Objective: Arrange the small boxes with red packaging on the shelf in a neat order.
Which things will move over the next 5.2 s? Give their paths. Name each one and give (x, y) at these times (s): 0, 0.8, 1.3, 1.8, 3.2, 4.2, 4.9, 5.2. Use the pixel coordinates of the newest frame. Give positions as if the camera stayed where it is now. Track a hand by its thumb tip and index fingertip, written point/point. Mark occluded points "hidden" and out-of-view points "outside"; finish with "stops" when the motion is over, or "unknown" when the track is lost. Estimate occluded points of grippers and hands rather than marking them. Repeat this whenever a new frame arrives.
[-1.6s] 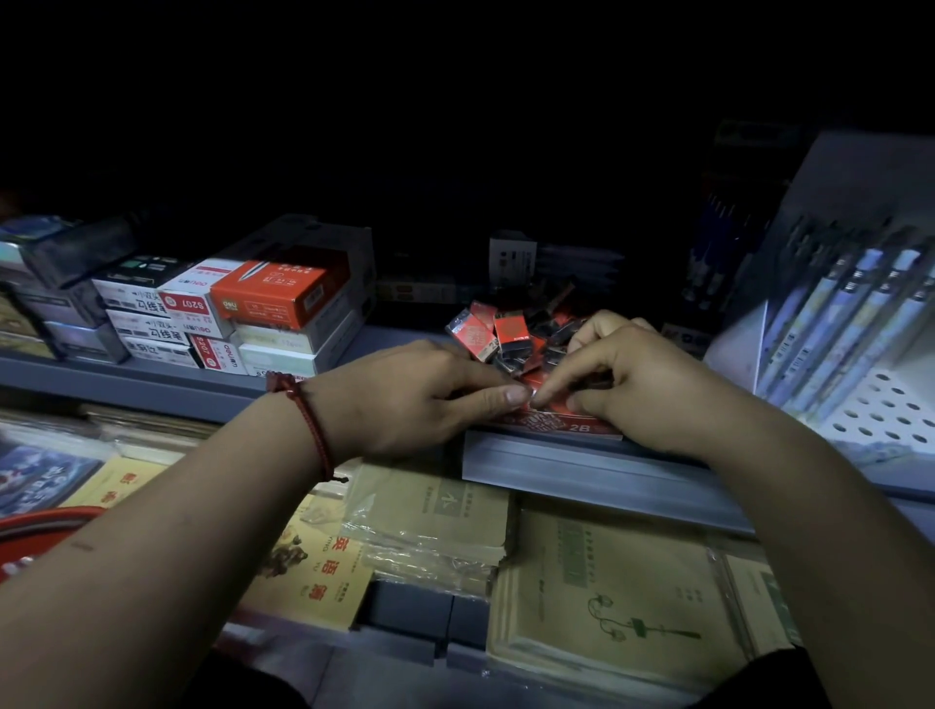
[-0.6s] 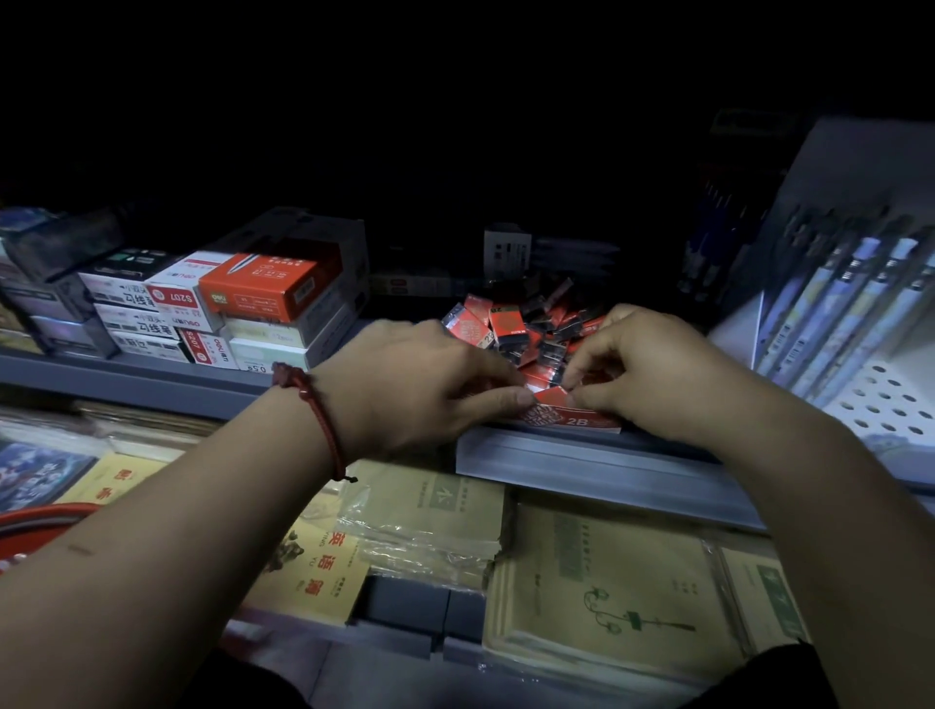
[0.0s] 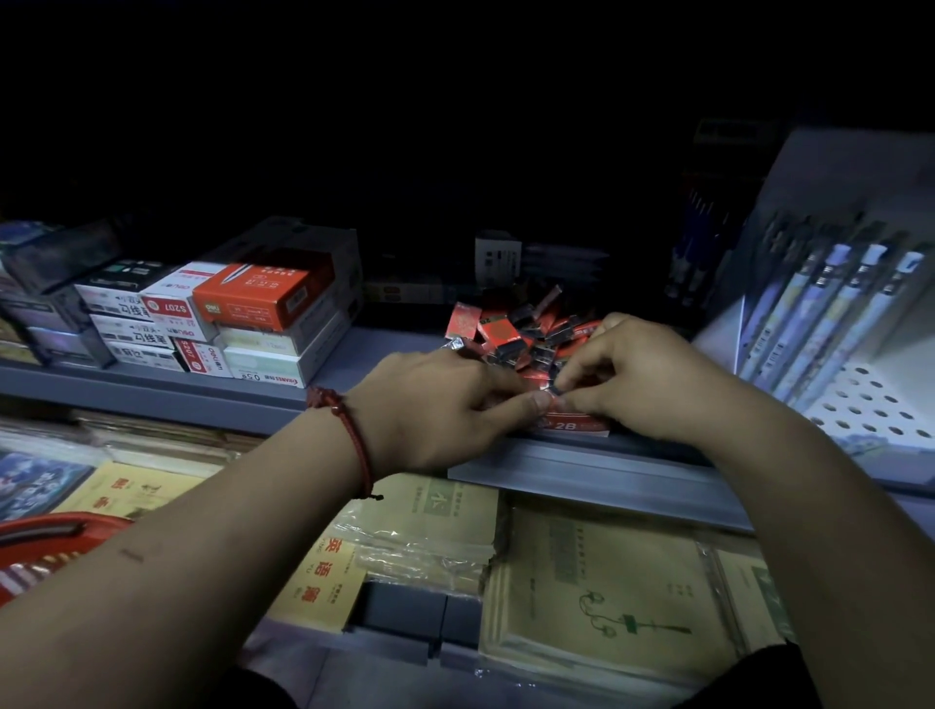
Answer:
small red-sleeved eraser: (454, 346) hidden hidden (422, 355) (561, 388) (564, 395) hidden hidden
left hand: (551, 396)/(547, 382) (402, 370)/(404, 345) (383, 346)/(364, 357) (419, 396)/(429, 295) (551, 430)/(542, 402) (554, 414)/(549, 401) (462, 356)/(451, 300) (473, 350)/(456, 279)
right hand: (554, 400)/(553, 393) (524, 387)/(536, 390) (524, 392)/(543, 395) (527, 390)/(545, 381) (560, 360)/(574, 360) (572, 390)/(579, 389) (497, 349)/(513, 324) (495, 335)/(503, 316)

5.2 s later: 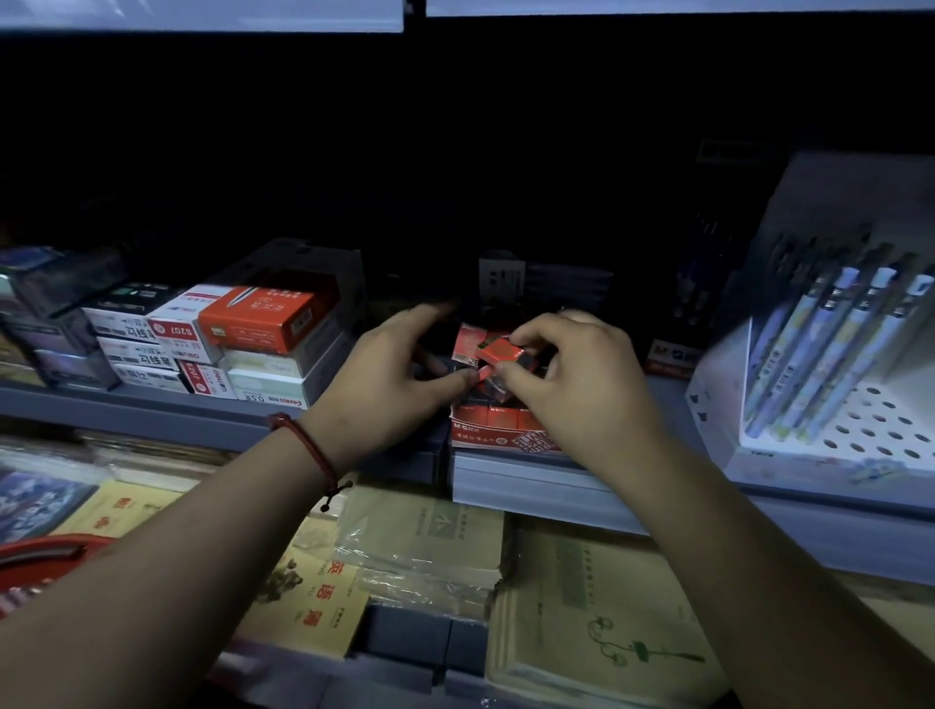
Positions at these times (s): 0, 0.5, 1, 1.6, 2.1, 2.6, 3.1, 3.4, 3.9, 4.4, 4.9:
small red-sleeved eraser: (500, 352) (564, 371) (557, 397) (513, 415) (503, 414) stops
small red-sleeved eraser: (469, 345) (465, 347) (475, 403) (477, 406) stops
small red-sleeved eraser: hidden (510, 368) (510, 368) (510, 368) (510, 368) (510, 368) (519, 367) (525, 372) (543, 405) (534, 415) (534, 415)
small red-sleeved eraser: hidden hidden hidden hidden hidden hidden (499, 384) (499, 369) (497, 365) (513, 378) (538, 393)
left hand: (477, 371)/(460, 299) (480, 370)/(462, 316) (493, 415)/(485, 392) (482, 405)/(485, 397) (468, 394)/(484, 384) (477, 389)/(471, 365) (495, 391)/(498, 361) (496, 395)/(501, 350) (491, 367)/(499, 328) (507, 377)/(499, 350) (531, 389)/(528, 361)
right hand: (500, 356)/(507, 337) (567, 382)/(551, 353) (566, 381)/(560, 362) (512, 396)/(515, 398) (491, 399)/(499, 395) (511, 417)/(508, 410) (511, 358)/(538, 351) (518, 375)/(540, 337) (537, 386)/(539, 388) (545, 349)/(535, 364) (537, 380)/(536, 362)

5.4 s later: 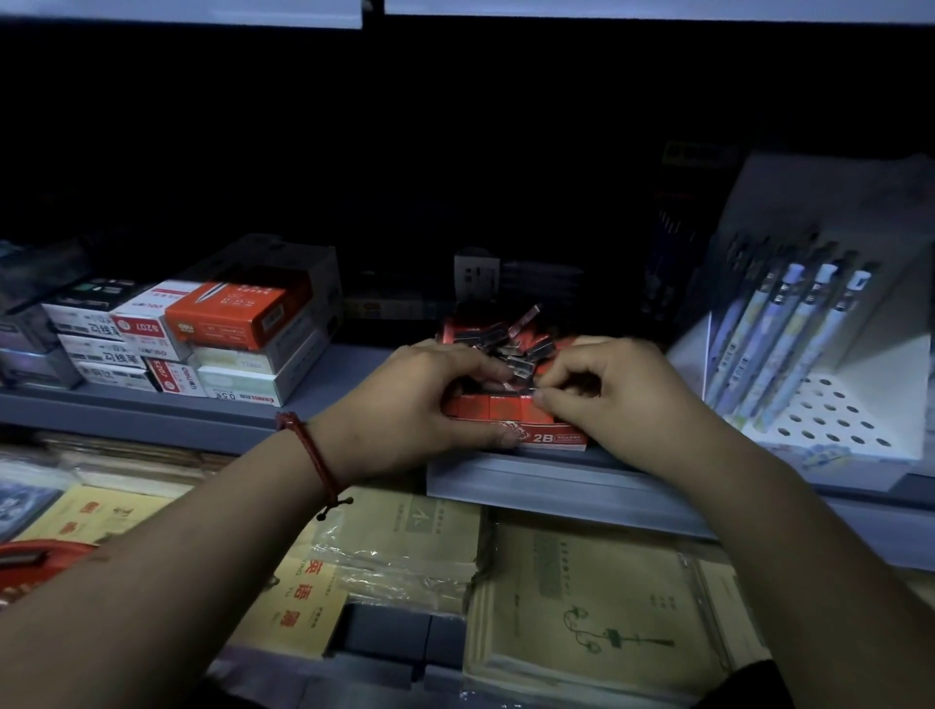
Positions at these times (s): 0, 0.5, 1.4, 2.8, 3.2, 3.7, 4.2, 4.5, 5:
small red-sleeved eraser: hidden hidden hidden (510, 376) (504, 381) (506, 390) (553, 381) (560, 377) (557, 374)
left hand: (521, 446)/(513, 373) (491, 369)/(483, 347) (502, 353)/(487, 329) (519, 407)/(513, 344) (514, 409)/(507, 355) (517, 411)/(510, 369) (556, 390)/(563, 363) (567, 378)/(570, 368) (555, 361)/(552, 361)
right hand: (533, 397)/(537, 404) (536, 369)/(537, 363) (524, 332)/(542, 326) (574, 378)/(558, 363) (564, 394)/(563, 405) (572, 374)/(548, 382) (572, 368)/(543, 368) (581, 369)/(553, 372) (578, 375)/(576, 408)

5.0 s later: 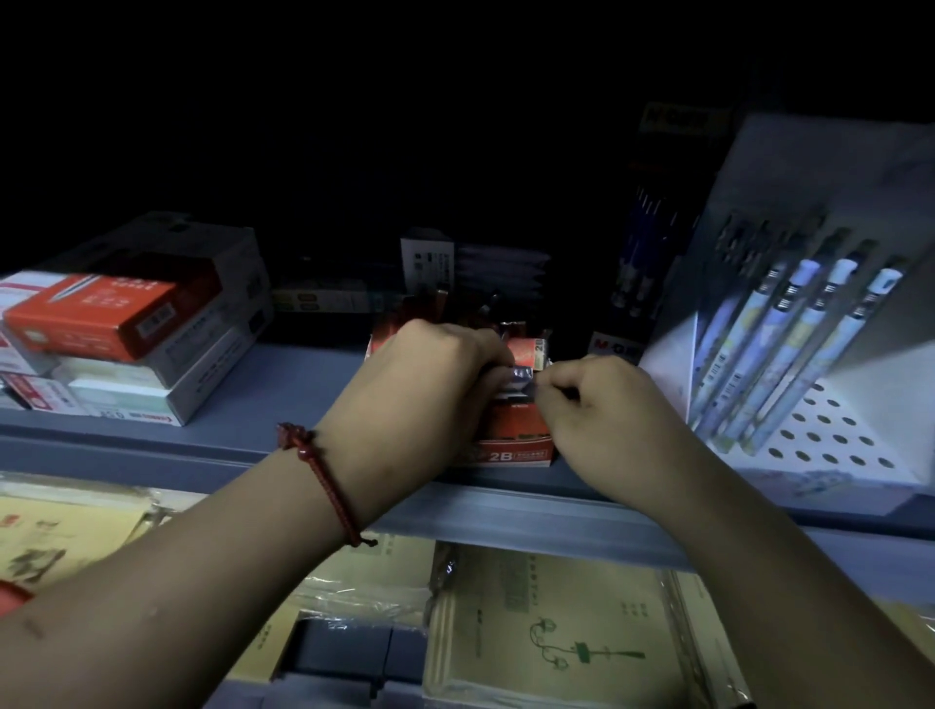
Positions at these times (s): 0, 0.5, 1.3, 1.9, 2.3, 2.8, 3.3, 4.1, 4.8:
small red-sleeved eraser: (516, 382) (512, 372) (530, 381) (543, 381) (536, 390) (528, 400) (520, 411) hidden hidden
small red-sleeved eraser: hidden hidden hidden hidden hidden (459, 363) (459, 363) (459, 363) (474, 383)
left hand: (512, 368)/(510, 366) (495, 345)/(502, 345) (531, 376)/(505, 400) (524, 397)/(518, 396) (533, 403)/(539, 384) (522, 414)/(510, 430) (431, 398)/(444, 387) (430, 416)/(428, 436) (488, 400)/(468, 425)
right hand: (540, 383)/(538, 421) (518, 368)/(517, 400) (539, 365)/(522, 348) (533, 378)/(523, 376) (524, 388)/(531, 397) (536, 394)/(533, 415) (545, 383)/(516, 397) (508, 385)/(497, 404) (485, 402)/(501, 410)

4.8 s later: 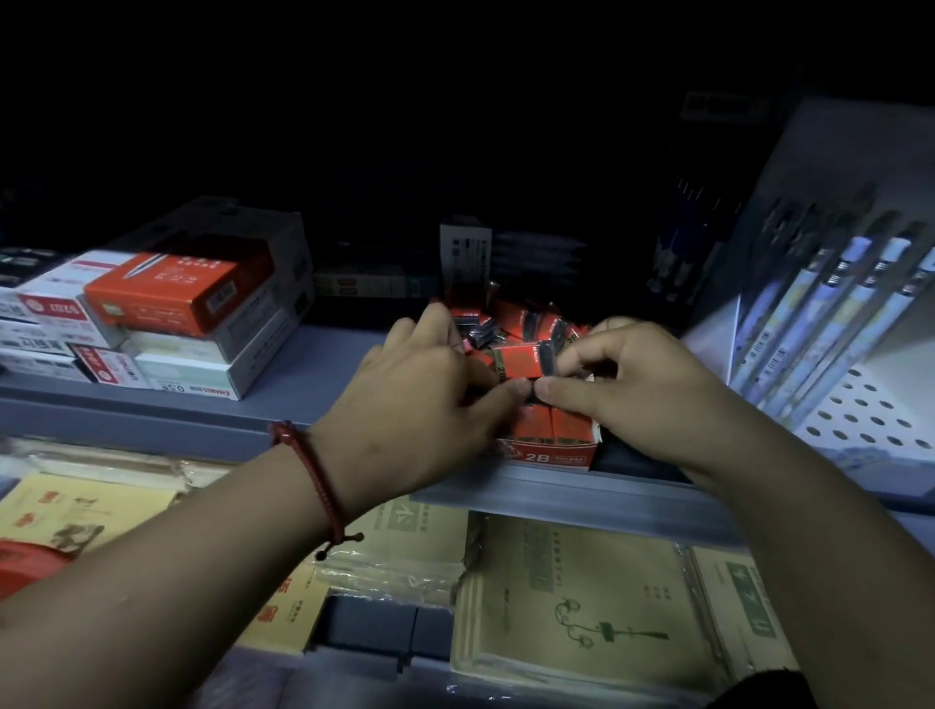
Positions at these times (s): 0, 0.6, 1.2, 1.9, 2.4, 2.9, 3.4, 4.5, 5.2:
small red-sleeved eraser: (523, 361) (527, 363) (545, 346) (539, 351) (543, 338) (537, 339) (550, 329) (570, 320) (546, 329)
small red-sleeved eraser: hidden hidden hidden hidden (520, 378) (532, 382) (542, 378) (540, 373) (535, 371)
left hand: (538, 377)/(511, 403) (527, 374)/(515, 398) (500, 382)/(516, 366) (501, 382)/(518, 362) (505, 386)/(523, 394) (513, 395)/(519, 395) (539, 388)/(522, 370) (529, 373)/(544, 383) (543, 375)/(529, 348)
right hand: (530, 381)/(545, 389) (520, 357)/(542, 390) (556, 334)/(559, 376) (542, 340)/(566, 380) (555, 325)/(539, 374) (547, 319)/(543, 371) (567, 318)/(557, 365) (588, 311)/(576, 352) (563, 318)/(548, 354)

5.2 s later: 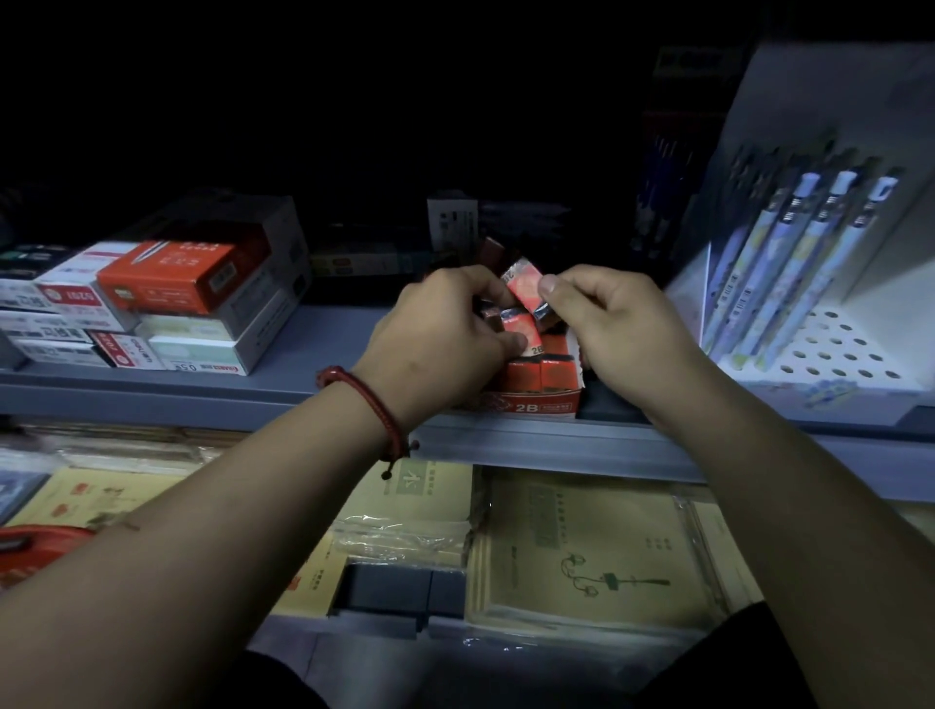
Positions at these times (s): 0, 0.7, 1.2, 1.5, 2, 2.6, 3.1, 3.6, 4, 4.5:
red 2B eraser display box: (507, 367) (507, 367) (507, 367) (507, 367) (507, 367) (507, 367) (507, 367) (494, 362) (481, 362) (449, 364)
small red-sleeved eraser: hidden hidden hidden hidden hidden hidden hidden (452, 373) (438, 374) (407, 375)
small red-sleeved eraser: hidden hidden hidden hidden hidden hidden hidden hidden (408, 368) (376, 370)
small red-sleeved eraser: (488, 374) (488, 374) (488, 374) (488, 374) (488, 374) (488, 374) (488, 374) (487, 374) (474, 374) (444, 376)
small red-sleeved eraser: (523, 374) (523, 374) (523, 374) (523, 374) (523, 374) (523, 374) (523, 374) (522, 375) (510, 376) (480, 377)
small red-sleeved eraser: (558, 374) (558, 374) (558, 374) (558, 374) (558, 374) (558, 374) (558, 374) (559, 375) (546, 377) (518, 377)
small red-sleeved eraser: (529, 288) (540, 293) (536, 303) (542, 311) (531, 303) (546, 326) (552, 329) (551, 335) (547, 329) (521, 331)
small red-sleeved eraser: (522, 330) (517, 339) (523, 343) (521, 342) hidden hidden (518, 328) (518, 328) (507, 328) (480, 332)
left hand: (529, 333)/(515, 309) (536, 327)/(519, 330) (525, 328)/(505, 362) (521, 338)/(504, 366) (523, 344)/(518, 351) (517, 344)/(514, 350) (476, 319)/(490, 321) (421, 317)/(400, 280) (402, 311)/(410, 317) (370, 309)/(376, 321)
right hand: (545, 277)/(533, 313) (556, 274)/(546, 313) (554, 289)/(543, 321) (556, 297)/(547, 309) (548, 289)/(543, 304) (560, 309)/(538, 298) (558, 295)/(549, 275) (559, 311)/(541, 307) (516, 331)/(536, 310) (504, 330)/(507, 310)

